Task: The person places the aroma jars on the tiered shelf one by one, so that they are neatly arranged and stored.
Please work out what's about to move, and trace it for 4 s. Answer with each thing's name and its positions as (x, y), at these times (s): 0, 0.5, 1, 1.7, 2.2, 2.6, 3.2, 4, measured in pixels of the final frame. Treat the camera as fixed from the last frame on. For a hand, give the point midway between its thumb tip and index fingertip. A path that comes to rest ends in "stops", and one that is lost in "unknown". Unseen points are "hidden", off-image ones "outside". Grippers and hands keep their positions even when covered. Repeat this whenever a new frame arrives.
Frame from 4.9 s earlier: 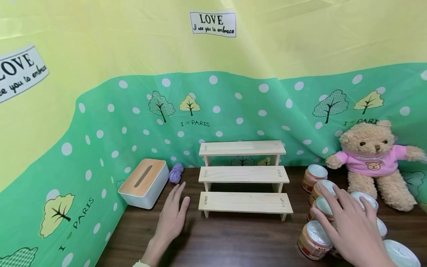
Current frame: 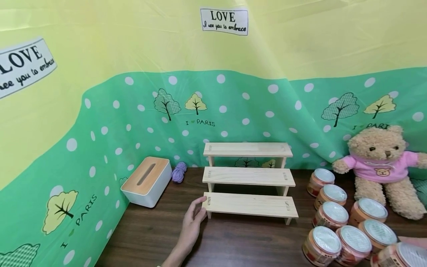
pink-orange aroma jar with silver lid: hidden hidden (369, 228) (314, 208) (293, 190) (274, 173) (255, 159) (234, 150)

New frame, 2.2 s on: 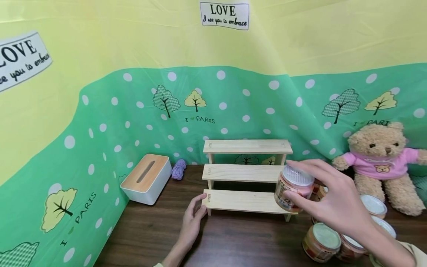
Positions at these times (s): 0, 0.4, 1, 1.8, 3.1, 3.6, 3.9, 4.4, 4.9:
pink-orange aroma jar with silver lid: (294, 188) (274, 171) (255, 157) (233, 148) (222, 136) stops
right hand: (293, 179) (274, 160) (254, 148) (234, 140) (222, 128) stops

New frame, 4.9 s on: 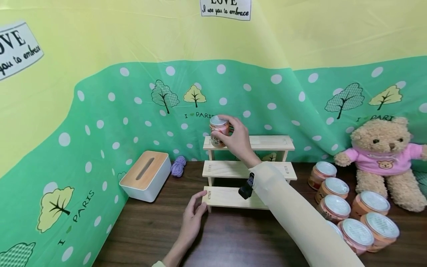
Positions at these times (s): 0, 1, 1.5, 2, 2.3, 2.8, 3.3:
right hand: (222, 124) (226, 123) (234, 133) (252, 158) (268, 169) (287, 190) (307, 211)

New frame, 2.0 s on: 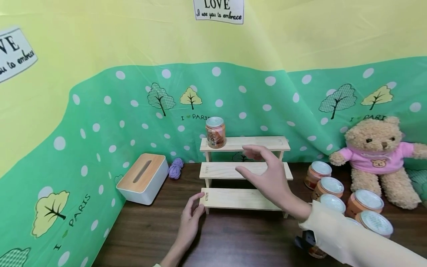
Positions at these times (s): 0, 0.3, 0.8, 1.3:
right hand: (247, 159) (263, 169) (282, 189) (302, 210)

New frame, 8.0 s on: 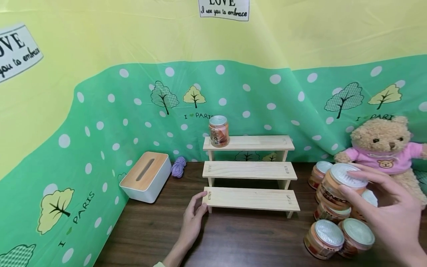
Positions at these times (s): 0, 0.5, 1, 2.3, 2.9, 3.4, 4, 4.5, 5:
orange aroma jar with silver lid: (342, 187) (321, 175) (305, 163) (260, 144) (249, 134) (249, 133) stops
right hand: (356, 182) (334, 169) (316, 156) (268, 136) (254, 125) stops

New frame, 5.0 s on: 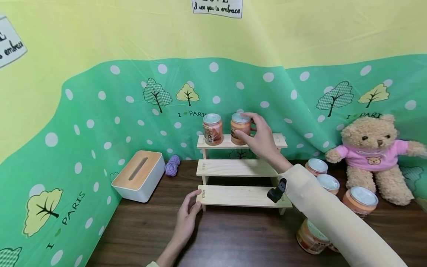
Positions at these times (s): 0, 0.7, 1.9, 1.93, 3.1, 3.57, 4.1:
right hand: (247, 123) (262, 123) (303, 174) (304, 176) (351, 202) (358, 215) (360, 223)

